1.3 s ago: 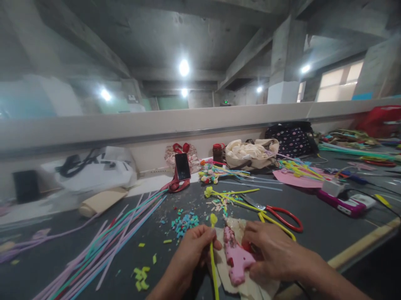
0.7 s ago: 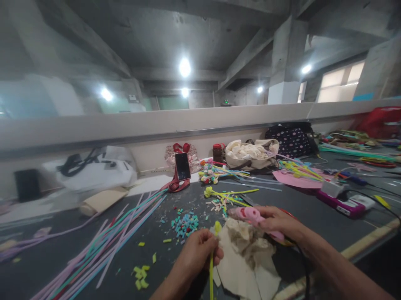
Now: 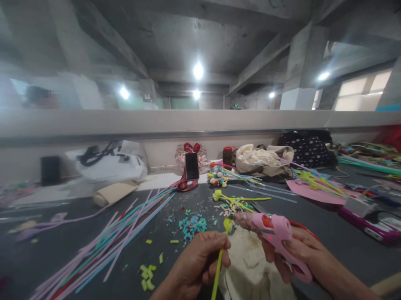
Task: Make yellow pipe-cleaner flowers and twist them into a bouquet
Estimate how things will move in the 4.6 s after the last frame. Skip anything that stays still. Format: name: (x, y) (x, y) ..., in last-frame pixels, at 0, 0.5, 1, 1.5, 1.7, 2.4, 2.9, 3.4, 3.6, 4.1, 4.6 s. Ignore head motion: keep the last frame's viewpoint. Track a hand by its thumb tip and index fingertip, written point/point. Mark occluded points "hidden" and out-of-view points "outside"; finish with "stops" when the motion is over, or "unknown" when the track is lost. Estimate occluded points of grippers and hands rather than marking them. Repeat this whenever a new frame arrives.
yellow pipe-cleaner flower with long stem: (221, 254) (220, 251) (220, 249) (220, 249) (220, 249) (220, 248) (220, 247) (220, 249) (218, 251) (148, 261) (129, 273)
pink hot glue gun: (276, 233) (277, 239) (273, 237) (271, 235) (269, 236) (268, 240) (269, 241) (274, 238) (279, 241) (255, 272) (252, 280)
left hand: (229, 238)/(231, 249) (229, 236)/(226, 248) (228, 236)/(224, 246) (229, 236)/(225, 246) (228, 236)/(224, 246) (228, 234)/(224, 245) (228, 233)/(224, 247) (227, 235)/(226, 246) (226, 233)/(226, 243) (167, 219)/(166, 226) (144, 222)/(145, 225)
right hand: (280, 240)/(269, 261) (280, 246)/(281, 279) (275, 247)/(288, 274) (274, 245)/(282, 271) (272, 246)/(280, 272) (269, 247)/(256, 258) (269, 249)/(268, 271) (274, 244)/(285, 272) (282, 256)/(279, 263) (266, 285)/(255, 269) unknown

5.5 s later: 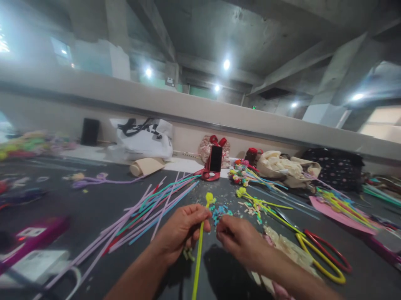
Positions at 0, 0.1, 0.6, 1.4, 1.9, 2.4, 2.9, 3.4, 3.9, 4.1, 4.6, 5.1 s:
yellow pipe-cleaner flower with long stem: (201, 238) (210, 239) (271, 239) (266, 245) (271, 251) (265, 249) (262, 254) (260, 260) (260, 260) (261, 260) (258, 255) (270, 256)
short yellow pipe-cleaner piece: hidden hidden hidden (265, 229) (273, 236) hidden hidden hidden hidden hidden hidden hidden
left hand: (211, 211)/(210, 220) (220, 216)/(218, 225) (277, 228)/(273, 243) (268, 228)/(267, 245) (274, 236)/(273, 253) (268, 233)/(269, 252) (270, 240)/(272, 256) (271, 246)/(275, 264) (274, 248)/(276, 265) (275, 247)/(276, 264) (271, 245)/(273, 261) (274, 245)/(277, 267)
right hand: (223, 234)/(221, 240) (237, 241)/(237, 250) (280, 231)/(278, 237) (270, 233)/(271, 240) (278, 236)/(274, 243) (276, 237)/(275, 243) (289, 231)/(291, 242) (287, 238)/(290, 250) (285, 241)/(287, 250) (285, 241)/(286, 249) (292, 237)/(283, 237) (288, 273)/(274, 236)

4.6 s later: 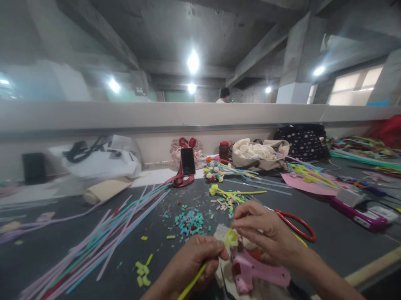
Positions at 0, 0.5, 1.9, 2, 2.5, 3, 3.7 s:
yellow pipe-cleaner flower with long stem: (210, 261) (216, 260) (210, 239) (212, 239) (214, 241) (212, 254) (218, 263)
pink hot glue gun: (250, 269) (250, 269) (250, 269) (250, 269) (250, 269) (250, 268) (261, 247)
left hand: (224, 244)/(228, 261) (222, 246)/(226, 269) (214, 227)/(223, 233) (217, 227)/(225, 233) (214, 228)/(218, 238) (221, 233)/(217, 249) (229, 239)/(224, 246)
right hand: (241, 231)/(231, 234) (234, 273)/(220, 236) (203, 261)/(200, 276) (202, 254)/(206, 272) (209, 257)/(218, 270) (261, 252)/(259, 250) (270, 255)/(264, 250)

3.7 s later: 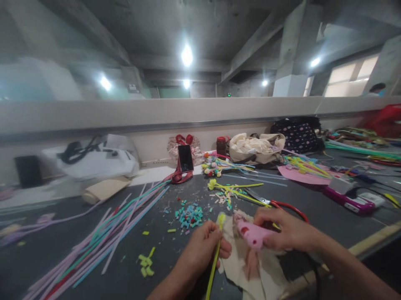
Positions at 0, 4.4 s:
yellow pipe-cleaner flower with long stem: (217, 252) (125, 271)
left hand: (227, 230)/(222, 236) (138, 216)/(140, 219)
right hand: (265, 242)/(259, 237) (206, 258)/(204, 268)

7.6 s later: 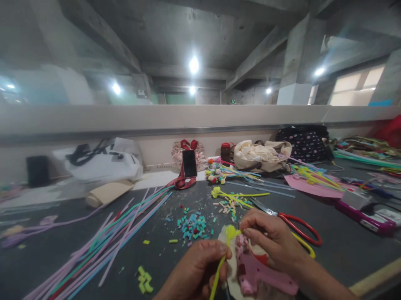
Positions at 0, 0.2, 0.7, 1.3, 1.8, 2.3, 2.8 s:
yellow pipe-cleaner flower with long stem: (223, 258) (224, 265) (227, 272) (226, 276) (224, 270) (231, 260) (236, 262)
left hand: (229, 247)/(230, 259) (230, 253)/(232, 268) (232, 261)/(237, 277) (233, 262)/(236, 277) (231, 254)/(236, 270) (240, 256)/(237, 271) (242, 261)/(239, 274)
right hand: (245, 231)/(245, 239) (246, 235)/(245, 243) (243, 243)/(245, 255) (243, 242)/(245, 255) (255, 231)/(239, 225) (238, 267)/(227, 231) (241, 270)/(229, 239)

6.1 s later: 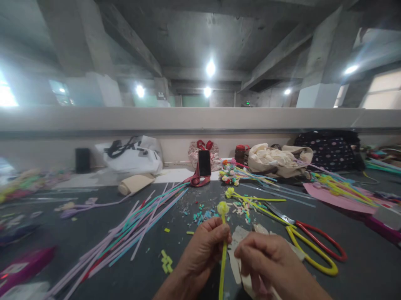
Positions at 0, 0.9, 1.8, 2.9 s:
yellow pipe-cleaner flower with long stem: (224, 247) (235, 250) (225, 265) (236, 261)
pink hot glue gun: (271, 274) (271, 274) (265, 267) (305, 214)
left hand: (231, 227)/(227, 235) (235, 232)/(234, 236) (242, 235)/(233, 253) (247, 244)/(239, 252)
right hand: (243, 257)/(236, 268) (229, 244)/(229, 253) (285, 277)/(280, 269) (307, 216)/(293, 220)

